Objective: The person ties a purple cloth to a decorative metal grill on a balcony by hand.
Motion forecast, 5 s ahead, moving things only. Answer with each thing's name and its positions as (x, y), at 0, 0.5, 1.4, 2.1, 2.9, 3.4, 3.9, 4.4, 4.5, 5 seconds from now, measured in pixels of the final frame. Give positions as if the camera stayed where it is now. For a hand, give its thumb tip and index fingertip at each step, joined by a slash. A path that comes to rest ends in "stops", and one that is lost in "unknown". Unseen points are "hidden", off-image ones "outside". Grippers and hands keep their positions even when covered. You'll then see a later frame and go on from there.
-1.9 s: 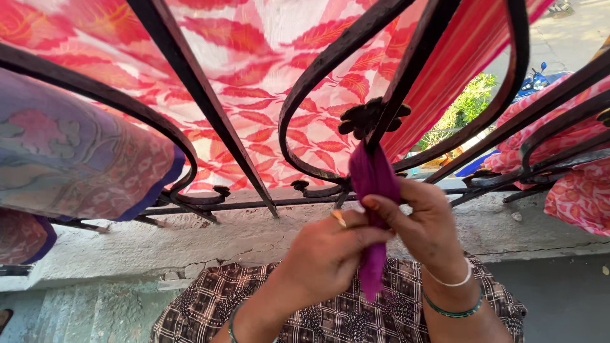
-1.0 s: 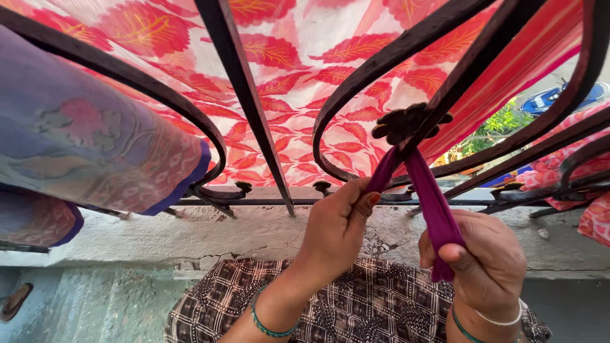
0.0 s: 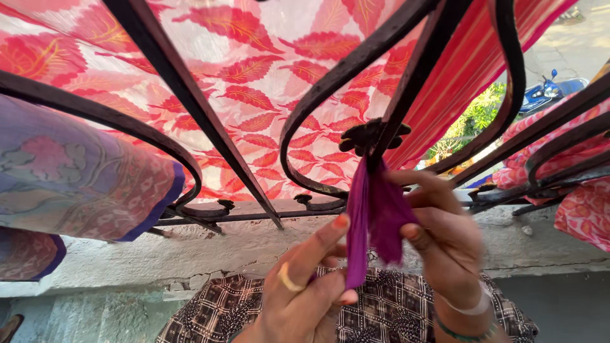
purple cloth: (376, 210) (351, 202) (417, 193) (387, 200) (398, 192) (358, 198) (364, 210) (394, 203) (392, 198) (381, 203)
left hand: (357, 279)/(333, 286) (373, 254)/(342, 258) (337, 220)/(337, 177) (356, 212)/(357, 196) (360, 214)/(355, 215) (349, 240)/(345, 241) (350, 225)/(344, 222) (363, 260)/(357, 269) (362, 277)/(346, 282) (367, 279)/(345, 290)
right hand: (401, 228)/(390, 218) (372, 217)/(373, 234) (475, 227)/(490, 251) (405, 218)/(397, 227) (410, 214)/(401, 224) (360, 229)/(372, 230) (361, 227)/(371, 233) (398, 222)/(389, 212) (407, 206)/(394, 195) (381, 226)/(388, 219)

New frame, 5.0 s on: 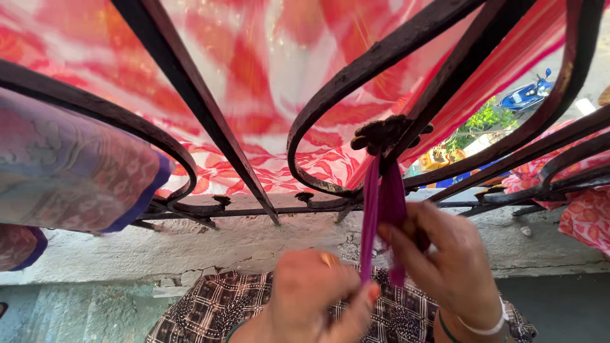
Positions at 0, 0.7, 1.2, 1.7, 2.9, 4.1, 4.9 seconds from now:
purple cloth: (386, 205) (361, 208) (392, 223) (387, 202) (374, 190) (360, 310) (382, 194)
left hand: (372, 289)/(347, 299) (351, 257)/(336, 260) (348, 228)/(339, 233) (344, 341)/(344, 326) (342, 213)/(331, 211) outside/(341, 335) (351, 203)/(326, 152)
right hand: (385, 229)/(392, 221) (374, 249)/(376, 236) (398, 266)/(407, 266) (398, 212)/(403, 203) (376, 219)/(396, 217) (385, 273)/(379, 263) (382, 193)/(376, 164)

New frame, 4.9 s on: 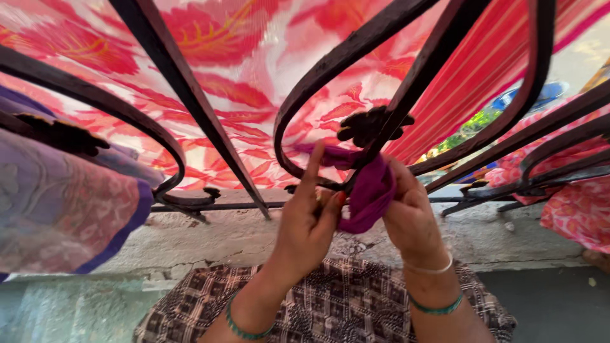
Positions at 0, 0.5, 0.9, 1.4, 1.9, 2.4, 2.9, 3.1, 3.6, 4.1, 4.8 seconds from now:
purple cloth: (370, 189) (360, 187) (359, 187) (326, 190) (363, 207) (406, 172) (343, 193) (347, 194) (387, 168) (353, 179) (352, 193)
left hand: (339, 196)/(316, 147) (324, 188)/(327, 179) (346, 218)/(346, 215) (283, 227)/(291, 219) (356, 324)/(352, 315) (327, 216)/(324, 187) (325, 245)/(325, 238) (342, 254)/(337, 246) (345, 236)/(346, 243) (349, 241)/(334, 243) (354, 310)/(332, 295)
right hand: (370, 187)/(364, 160) (367, 197)/(358, 160) (362, 214)/(355, 202) (408, 187)/(394, 197) (400, 190)/(393, 203) (478, 246)/(453, 241) (336, 208)/(346, 222) (346, 219)/(363, 225) (462, 235)/(426, 222) (428, 263)/(390, 275) (440, 238)/(403, 262)

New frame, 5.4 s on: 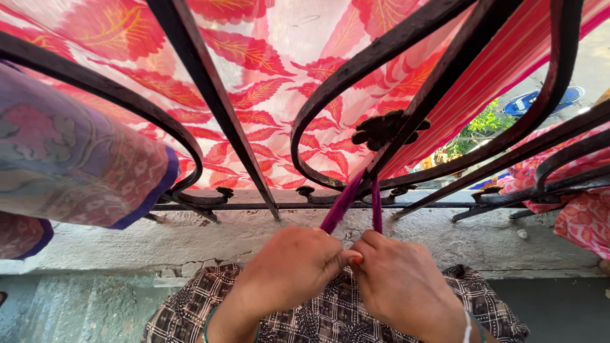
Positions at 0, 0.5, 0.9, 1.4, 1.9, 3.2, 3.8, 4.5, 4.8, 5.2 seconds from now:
purple cloth: (349, 195) (352, 171) (355, 187) (372, 182) (410, 163) (407, 188) (414, 182) (354, 206) (348, 248) (342, 215)
left hand: (356, 258)/(326, 264) (338, 214)/(324, 180) (334, 217)/(322, 217) (349, 215)/(355, 213) (346, 221)/(367, 208) (378, 209)/(361, 212) (347, 211)/(357, 231) (333, 253)/(330, 251) outside (360, 260)/(343, 249)
right hand: (352, 267)/(356, 262) (417, 184)/(439, 159) (366, 213)/(389, 217) (387, 209)/(384, 212) (472, 197)/(440, 212) (451, 232)/(426, 233) (461, 255)/(446, 244) (361, 245)/(361, 237) (368, 257)/(352, 234) (357, 246)/(358, 216)

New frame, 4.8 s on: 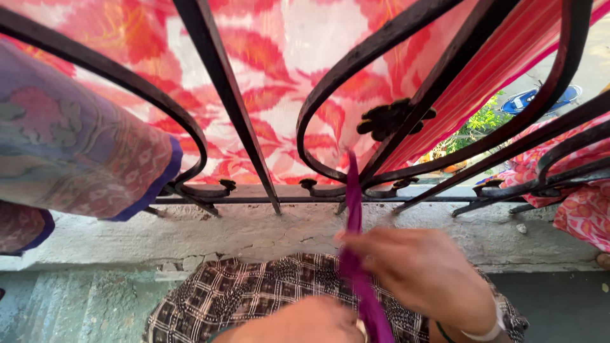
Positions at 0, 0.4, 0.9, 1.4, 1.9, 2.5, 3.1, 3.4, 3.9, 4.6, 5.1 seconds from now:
purple cloth: (355, 248) (350, 214) (344, 194) (362, 187) (347, 176) (318, 144) (366, 180) (362, 176) (313, 156) (313, 150) (430, 64)
left hand: outside (369, 261)/(351, 249) (312, 187)/(310, 168) (351, 204)/(354, 180) (334, 190)/(344, 164) (303, 179)/(303, 142) (344, 183)/(337, 172) (340, 184)/(342, 152) (305, 180)/(284, 137) (304, 180)/(289, 137) (280, 200)/(251, 164)
right hand: (374, 257)/(359, 234) (364, 245)/(365, 216) (345, 216)/(348, 185) (360, 205)/(354, 180) (355, 192)/(347, 162) (326, 170)/(328, 140) (368, 193)/(374, 183) (354, 196)/(354, 177) (318, 178)/(333, 152) (332, 166)/(336, 138) (496, 53)/(495, 18)

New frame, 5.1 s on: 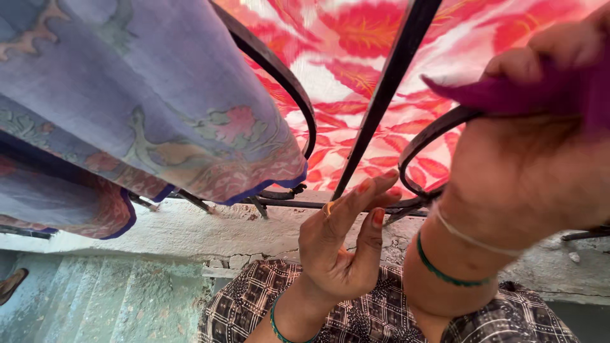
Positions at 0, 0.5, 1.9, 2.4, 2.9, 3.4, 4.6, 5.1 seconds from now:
purple cloth: (534, 93) (444, 93) (405, 122) (410, 198) (357, 120) (426, 62) (324, 223) (350, 155)
left hand: (376, 209)/(368, 173) (396, 197)/(401, 169) (355, 179)/(355, 155) (342, 180)/(343, 158) (313, 173)/(315, 159) (325, 177)/(330, 168) (319, 147)/(316, 128) (329, 150)/(324, 126)
right hand: outside (483, 105)/(457, 101) (441, 113)/(425, 109) (417, 207)/(422, 187) (376, 114)/(395, 82) outside (348, 193)/(326, 198) (417, 99)/(374, 116)

